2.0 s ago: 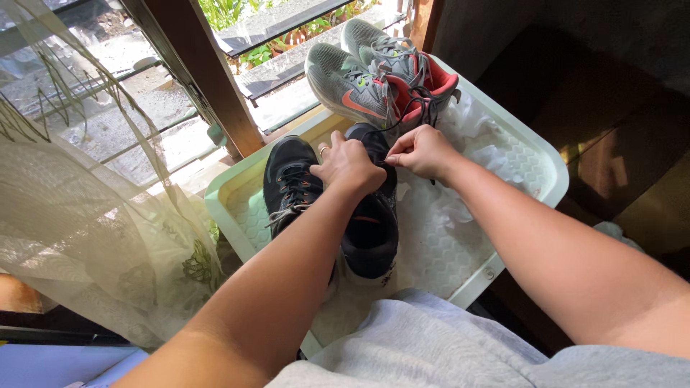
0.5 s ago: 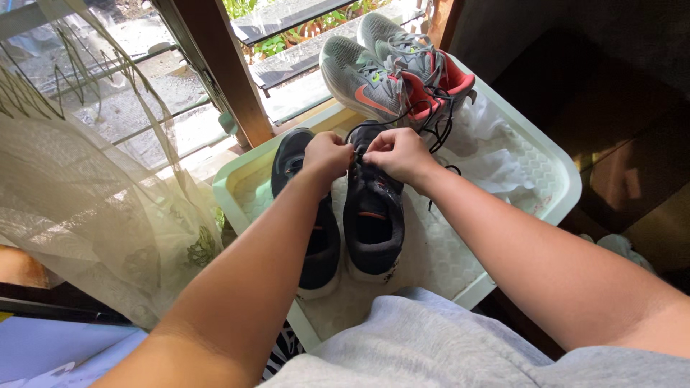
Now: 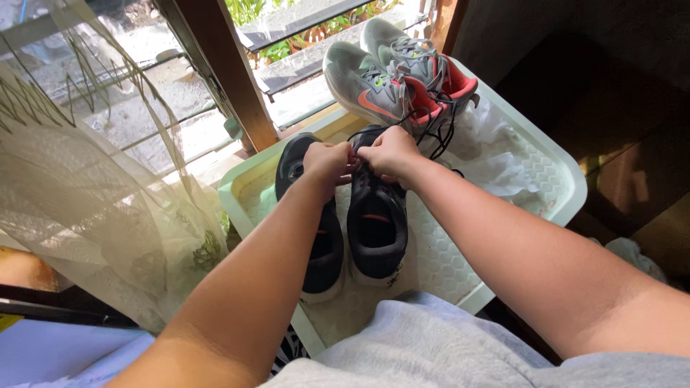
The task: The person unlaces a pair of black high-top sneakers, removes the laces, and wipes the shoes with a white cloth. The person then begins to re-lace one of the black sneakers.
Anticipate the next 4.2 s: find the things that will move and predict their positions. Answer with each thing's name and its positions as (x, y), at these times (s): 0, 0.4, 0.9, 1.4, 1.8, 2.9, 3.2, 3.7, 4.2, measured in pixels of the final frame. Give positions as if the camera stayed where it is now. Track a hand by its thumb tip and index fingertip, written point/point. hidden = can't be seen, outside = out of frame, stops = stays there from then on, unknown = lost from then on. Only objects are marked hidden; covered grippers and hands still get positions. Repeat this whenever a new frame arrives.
black high-top sneaker with orange tongue lining: (376, 207) (380, 207) (402, 219) (404, 220) (410, 211) (393, 198) (393, 200) (389, 201) (376, 194)
black shoelace: (429, 138) (424, 136) (435, 142) (426, 141) (445, 135) (457, 133) stops
white cloth: (501, 177) (501, 177) (501, 177) (501, 177) (501, 177) (489, 201) (505, 181) (494, 179) (492, 175)
left hand: (349, 151)/(352, 158) (349, 155)/(354, 158) (375, 165)/(377, 174) (354, 148)/(363, 156) (387, 97)/(394, 102) (382, 162)/(363, 147) (394, 213)/(390, 200) (383, 186)/(378, 175) (360, 93)/(364, 102)
right hand: (360, 153)/(370, 164) (355, 152)/(376, 150) (375, 165)/(400, 165) (394, 173)/(399, 180) (453, 166)/(455, 146) (470, 217)/(486, 206) (545, 153)/(546, 154) (484, 202)/(479, 192) (494, 128)/(494, 126)

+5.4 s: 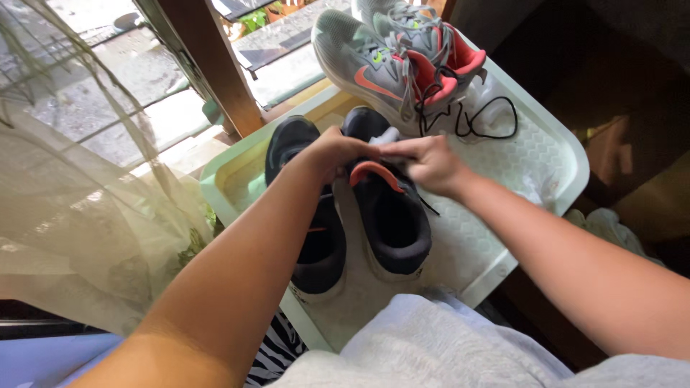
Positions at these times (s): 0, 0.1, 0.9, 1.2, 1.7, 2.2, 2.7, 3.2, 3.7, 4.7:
black high-top sneaker with orange tongue lining: (385, 194) (385, 193) (362, 125) (365, 160) (364, 174) (361, 171) (358, 143) (444, 93) (413, 93) (309, 146)
white cloth: (386, 140) (408, 155) (412, 86) (399, 68) (370, 99) (460, 170) (486, 139) outside outside (331, 96)
left hand: (378, 155)/(366, 153) (377, 147)/(357, 141) (275, 41)/(298, 41) (311, 45)/(305, 68) (302, 82)/(302, 94) (359, 102)/(367, 61) (419, 170)/(436, 75) (448, 62)/outside (400, 52)/outside (259, 73)/(261, 58)
right hand: (416, 162)/(382, 149) (434, 162)/(406, 153) (404, 98)/(399, 83) (358, 103)/(350, 60) (355, 112)/(319, 87) (460, 162)/(447, 129) (481, 145)/(480, 122) outside (455, 38)/outside (359, 128)/(338, 113)

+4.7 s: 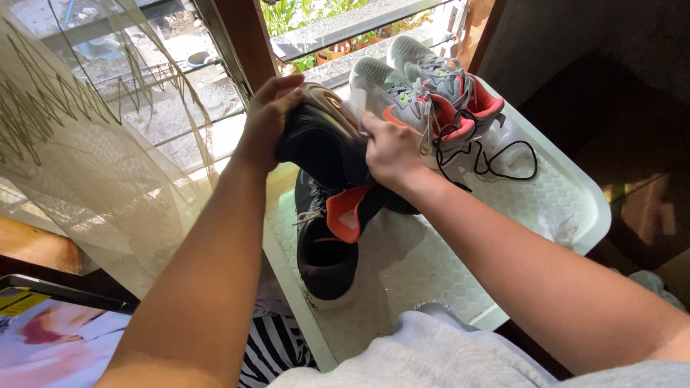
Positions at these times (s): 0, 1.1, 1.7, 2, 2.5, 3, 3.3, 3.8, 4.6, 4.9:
black high-top sneaker with orange tongue lining: (334, 149) (345, 164) (348, 165) (347, 162) (346, 160) (413, 154) (432, 146) (384, 204) (370, 214) (365, 248)
black sneaker with pale laces: (325, 228) (325, 228) (325, 228) (325, 228) (325, 228) (325, 228) (325, 228) (325, 228) (290, 176) (303, 184)
white cloth: (356, 108) (426, 156) (438, 177) (430, 172) (442, 201) (503, 100) (520, 31) (418, 119) (407, 153) (403, 165)
left hand: (301, 88)/(303, 77) (409, 156)/(389, 154) (405, 159)/(395, 153) (404, 162)/(396, 156) (393, 156)/(392, 146) (410, 117)/(409, 130) (409, 89)/(408, 110) (373, 155)/(370, 166) (335, 175)/(341, 131) (340, 174)/(341, 144)
right hand: (378, 140)/(362, 126) (421, 159)/(423, 150) (443, 174)/(438, 171) (433, 179)/(425, 171) (443, 205)/(431, 196) (512, 110)/(501, 113) (527, 43)/(514, 43) (414, 157)/(425, 138) (397, 170)/(397, 160) (405, 157)/(407, 149)

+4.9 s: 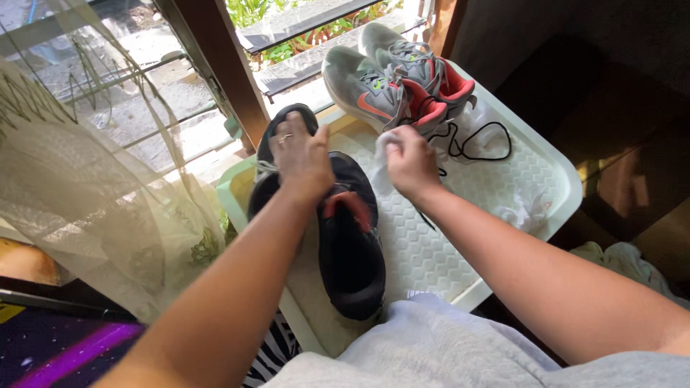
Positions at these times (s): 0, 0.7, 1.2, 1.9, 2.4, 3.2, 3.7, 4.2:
black high-top sneaker with orange tongue lining: (350, 235) (362, 199) (379, 205) (367, 200) (369, 191) (366, 189) (366, 189) (366, 196)
white cloth: (386, 151) (415, 148) (390, 140) (374, 126) (422, 105) (416, 114) (398, 169) (411, 126)
left hand: (323, 161)/(323, 131) (378, 155)/(371, 147) (401, 142)/(391, 182) (337, 150)/(358, 139) (377, 163)/(377, 160) (337, 133)/(332, 133) (330, 146)/(332, 139) (390, 144)/(384, 141)
right hand: (388, 143)/(390, 135) (401, 158)/(406, 152) (384, 145)/(381, 132) (366, 139)/(360, 126) (435, 97)/(412, 109) (416, 110)/(401, 109) (432, 153)/(416, 166) (433, 119)/(411, 122)

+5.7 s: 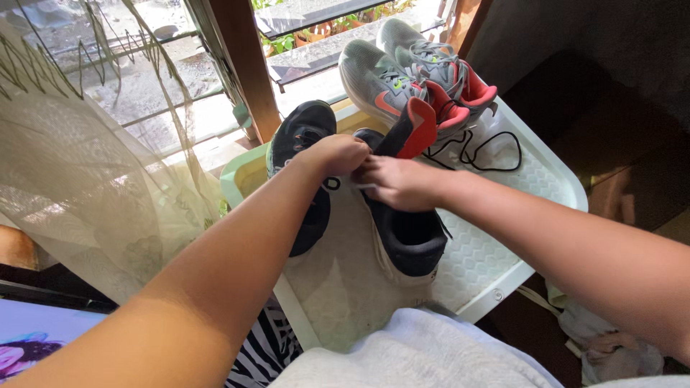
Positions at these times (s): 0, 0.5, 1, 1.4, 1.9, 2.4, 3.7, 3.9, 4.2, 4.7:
black high-top sneaker with orange tongue lining: (401, 207) (400, 196) (387, 195) (386, 192) (386, 196) (381, 192) (393, 194) (390, 197) (408, 177) (427, 110)
white cloth: (364, 181) (408, 186) (392, 231) (413, 208) (382, 220) (387, 211) (423, 181) (438, 162) (463, 129) (522, 55)
left hand: (360, 157)/(357, 159) (398, 160)/(376, 144) (398, 182)/(377, 150) (380, 178)/(378, 153) (357, 183)/(383, 160) (361, 172)/(379, 164) (388, 195)/(378, 147) (378, 193)/(381, 151) (395, 146)/(392, 128) (451, 99)/(433, 84)
right hand: (371, 188)/(352, 186) (428, 194)/(411, 185) (406, 273)/(406, 244) (402, 251)/(409, 226) (394, 234)/(405, 229) (385, 238)/(400, 234) (416, 197)/(416, 205) (393, 203)/(387, 186) (420, 154)/(421, 137) (519, 42)/(509, 45)

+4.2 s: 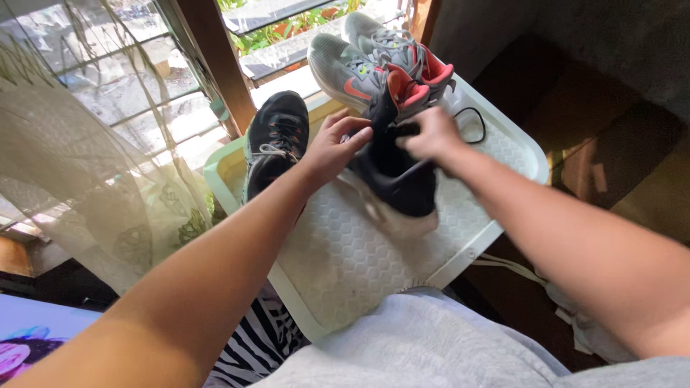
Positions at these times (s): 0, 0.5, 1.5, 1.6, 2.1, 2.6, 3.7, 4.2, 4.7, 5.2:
black high-top sneaker with orange tongue lining: (390, 167) (401, 100) (380, 91) (384, 92) (390, 98) (395, 105) (400, 104) (406, 86) (360, 168) (350, 183)
white cloth: (437, 118) (483, 45) (435, 33) (434, 20) (433, 31) (449, 58) (454, 42) (460, 129) (428, 154) hidden
left hand: (374, 137)/(371, 122) (421, 88)/(405, 76) (392, 26)/(396, 42) (395, 31)/(398, 48) (396, 41)/(402, 57) (402, 56)/(406, 72) (387, 57)/(391, 71) (428, 44)/(422, 55) (341, 198)/(360, 200) (323, 164)/(323, 121)
right hand: (400, 145)/(400, 129) (479, 33)/(471, 37) (429, 82)/(426, 21) (429, 94)/(432, 16) (445, 87)/(438, 50) (441, 102)/(448, 58) (460, 38)/(447, 49) (467, 106)/(458, 117) (426, 133)/(418, 131) (374, 168)/(374, 162)

